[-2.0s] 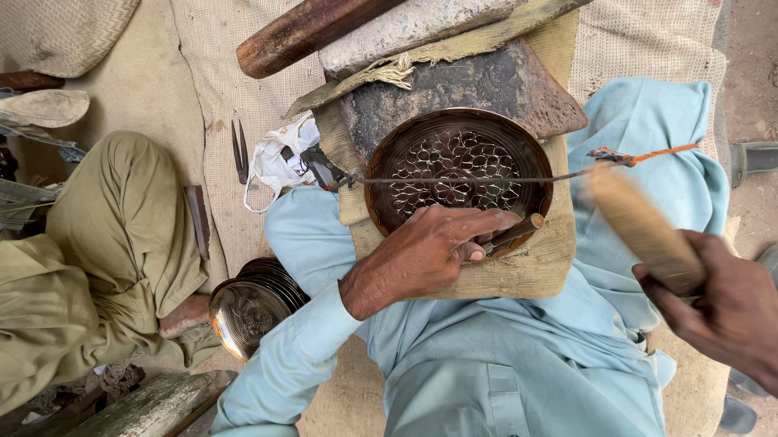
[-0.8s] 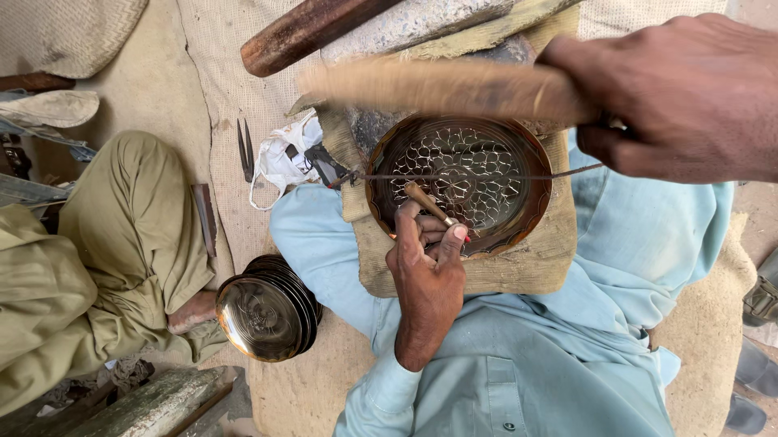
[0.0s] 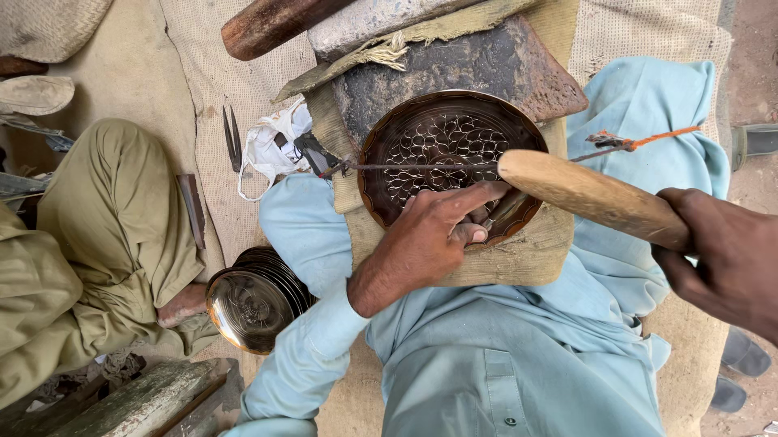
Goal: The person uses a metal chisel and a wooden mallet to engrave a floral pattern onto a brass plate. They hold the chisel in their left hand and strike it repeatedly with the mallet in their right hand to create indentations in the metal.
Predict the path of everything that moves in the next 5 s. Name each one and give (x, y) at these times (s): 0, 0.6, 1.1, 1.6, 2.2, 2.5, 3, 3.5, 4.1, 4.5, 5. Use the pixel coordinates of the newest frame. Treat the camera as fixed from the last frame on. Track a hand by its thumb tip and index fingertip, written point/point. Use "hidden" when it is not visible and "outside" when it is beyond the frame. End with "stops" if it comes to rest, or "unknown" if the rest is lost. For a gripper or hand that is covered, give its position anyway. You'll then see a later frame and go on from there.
wooden mallet: (596, 198) (617, 105) (479, 119) (583, 130) (690, 132) (576, 114) (491, 146) (625, 117) (773, 136) (596, 140) (471, 96)
small metal chisel: (489, 212) (497, 191) (431, 202) (483, 186) (515, 194) (505, 191) (456, 211) (513, 189) (541, 205) (507, 197) (450, 205)
left hand: (483, 228)/(507, 183) (486, 222)/(498, 174) (464, 214)/(435, 200) (482, 225)/(483, 176) (494, 225)/(517, 174) (493, 227)/(504, 178) (481, 221)/(455, 198) (501, 229)/(509, 180) (514, 225)/(549, 183) (502, 219)/(509, 170) (486, 218)/(460, 209)
right hand: (669, 248)/(668, 204) (666, 185)/(657, 132) (629, 114)/(582, 73) (680, 167)/(658, 111) (696, 194)/(724, 148) (697, 179)/(670, 127) (627, 117)/(561, 63) (681, 183)/(691, 124) (688, 216)/(725, 185) (709, 165)/(686, 114) (609, 107)/(564, 58)

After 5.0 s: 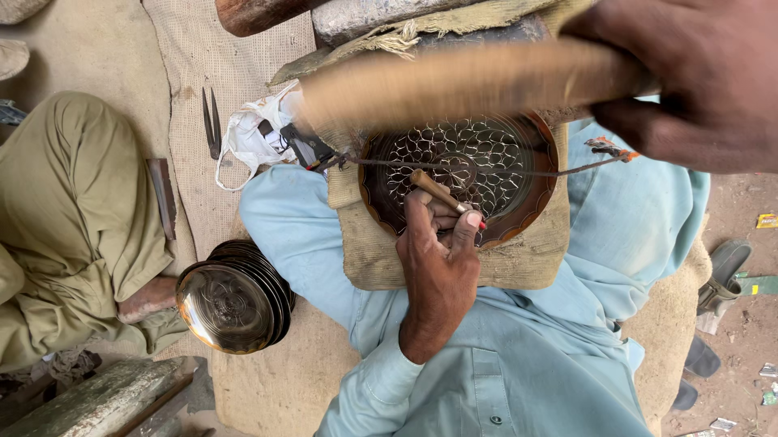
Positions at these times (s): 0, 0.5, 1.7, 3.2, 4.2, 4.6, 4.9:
wooden mallet: (474, 87) (534, 96) (691, 51) (507, 117) (593, 221) (642, 199) (575, 161)
small metal chisel: (444, 197) (487, 177) (333, 130) (418, 202) (507, 211) (508, 208) (495, 190)
left hand: (478, 211)/(453, 201) (493, 211)/(490, 171) (349, 169)/(328, 130) (445, 218)/(410, 183) (470, 232)/(508, 190) (482, 226)/(518, 183) (472, 222)/(499, 173)
right hand: (604, 110)/(568, 58) (677, 137)/(635, 78) (626, 90)/(639, 36) (609, 149)/(582, 89) (593, 273)/(615, 231) (622, 250)/(658, 215) (647, 227)/(630, 181)

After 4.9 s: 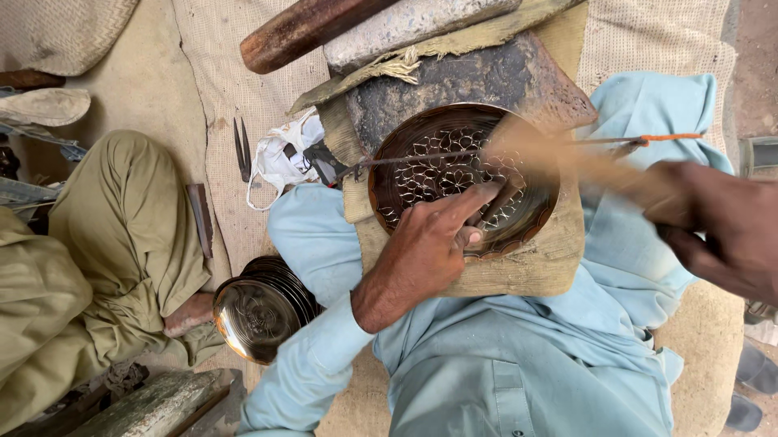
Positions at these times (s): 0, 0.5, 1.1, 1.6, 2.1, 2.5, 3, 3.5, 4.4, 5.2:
wooden mallet: (590, 168) (502, 153) (599, 198) (727, 135) (549, 135) (496, 137) (678, 205) (609, 190) (509, 136) (673, 180)
small metal chisel: (496, 203) (432, 217) (503, 216) (516, 215) (445, 215) (457, 208) (526, 217) (520, 221) (460, 205) (531, 210)
left hand: (477, 235)/(498, 185) (462, 231)/(433, 209) (485, 237)/(508, 182) (498, 237)/(522, 189) (474, 234)/(443, 204) (475, 231)/(454, 193) (497, 242)/(527, 195) (496, 238)/(531, 190) (476, 224)/(453, 186) (508, 234)/(533, 186)
right hand: (674, 231)/(651, 184) (649, 143)/(594, 99) (664, 237)/(657, 199) (670, 224)/(704, 194) (658, 142)/(623, 98) (655, 145)/(608, 109) (664, 239)/(704, 200) (685, 237)/(677, 201) (648, 121)/(591, 77) (678, 231)/(715, 194)

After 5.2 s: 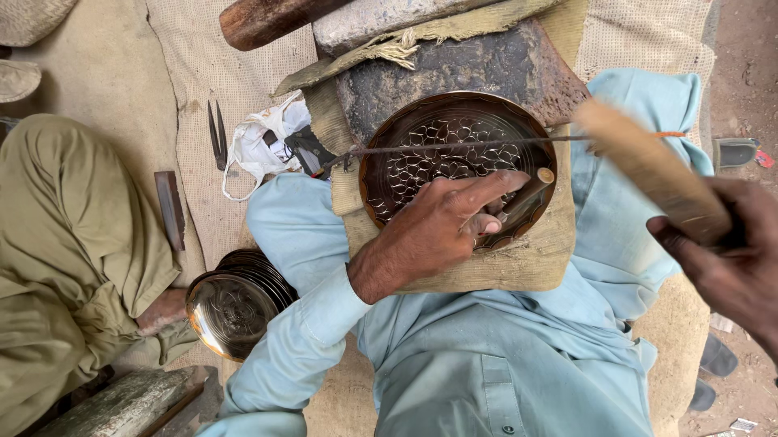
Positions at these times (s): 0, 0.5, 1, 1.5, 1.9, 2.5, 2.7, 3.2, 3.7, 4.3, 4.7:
wooden mallet: (654, 172) (527, 108) (489, 136) (702, 143) (748, 180) (512, 116) (449, 58) (585, 145) (670, 163) (648, 51) (450, 43)
small metal chisel: (524, 198) (442, 196) (466, 194) (529, 204) (542, 209) (444, 199) (445, 198) (503, 201) (545, 203) (496, 185) (452, 199)
left hand: (500, 221)/(527, 173) (472, 214)/(451, 189) (483, 210)/(464, 173) (501, 228)/(534, 184) (511, 227)/(554, 185) (477, 216)/(452, 192) (476, 212)/(448, 193) (497, 226)/(496, 177) (522, 228)/(564, 183) (495, 217)/(497, 176) (488, 213)/(455, 200)
right hand: (656, 222)/(692, 187) (651, 134)/(622, 82) (636, 127)/(593, 86) (655, 220)/(700, 195) (674, 205)/(704, 182) (650, 119)/(599, 73) (615, 97)/(561, 48) (688, 170)/(661, 118) (701, 232)/(716, 178) (694, 162)/(703, 102) (616, 105)/(568, 34)

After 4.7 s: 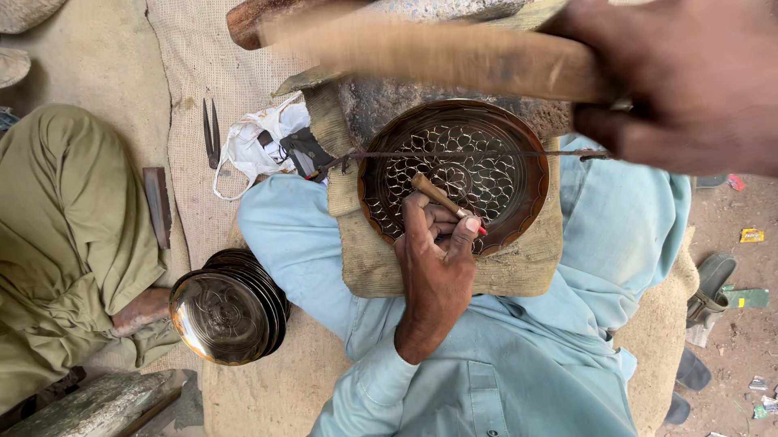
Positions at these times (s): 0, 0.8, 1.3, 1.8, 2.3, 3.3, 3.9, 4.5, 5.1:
wooden mallet: (450, 55) (682, 163) (626, 204) (569, 92) (475, 64) (560, 72) (646, 86) (642, 153) (489, 132)
small metal chisel: (445, 202) (537, 210) (506, 232) (479, 193) (465, 193) (434, 181) (488, 189) (500, 212) (420, 204)
left hand: (479, 216)/(448, 203) (506, 235)/(542, 191) (518, 234)/(547, 211) (487, 221)/(480, 184) (488, 218)/(467, 187) (450, 205)/(433, 162) (467, 221)/(492, 173) (468, 236)/(503, 192) (442, 227)/(410, 185)
right hand: (598, 119)/(556, 53) (661, 211)/(695, 164) (684, 203)/(706, 181) (631, 149)/(634, 86) (622, 118)/(585, 61) (548, 160)/(582, 131) (581, 175)/(617, 144) (601, 229)/(621, 197) (584, 176)/(566, 118)

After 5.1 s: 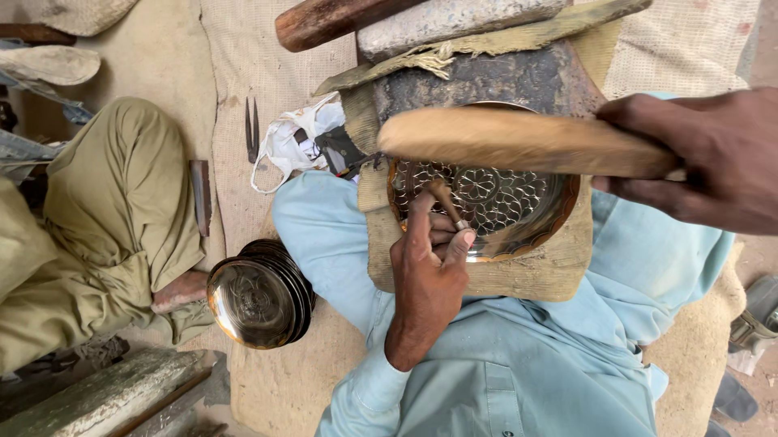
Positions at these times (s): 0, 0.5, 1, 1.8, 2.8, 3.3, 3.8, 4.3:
wooden mallet: (525, 141) (481, 171) (576, 136) (742, 146) (478, 114) (574, 187) (644, 194) (577, 171)
small metal chisel: (451, 209) (448, 219) (501, 199) (537, 225) (460, 209) (511, 215) (530, 212) (513, 211)
left hand: (471, 233)/(442, 190) (473, 231)/(437, 199) (489, 236)/(495, 186) (505, 242)/(544, 200) (483, 232)/(456, 199) (499, 240)/(513, 189) (514, 240)/(544, 197) (501, 237)/(514, 183)
right hand: (623, 188)/(606, 129) (602, 170)/(576, 134) (646, 220)/(630, 163) (633, 245)/(674, 213) (635, 139)/(603, 92) (661, 236)/(668, 192) (653, 253)/(680, 219) (674, 202)/(668, 159)

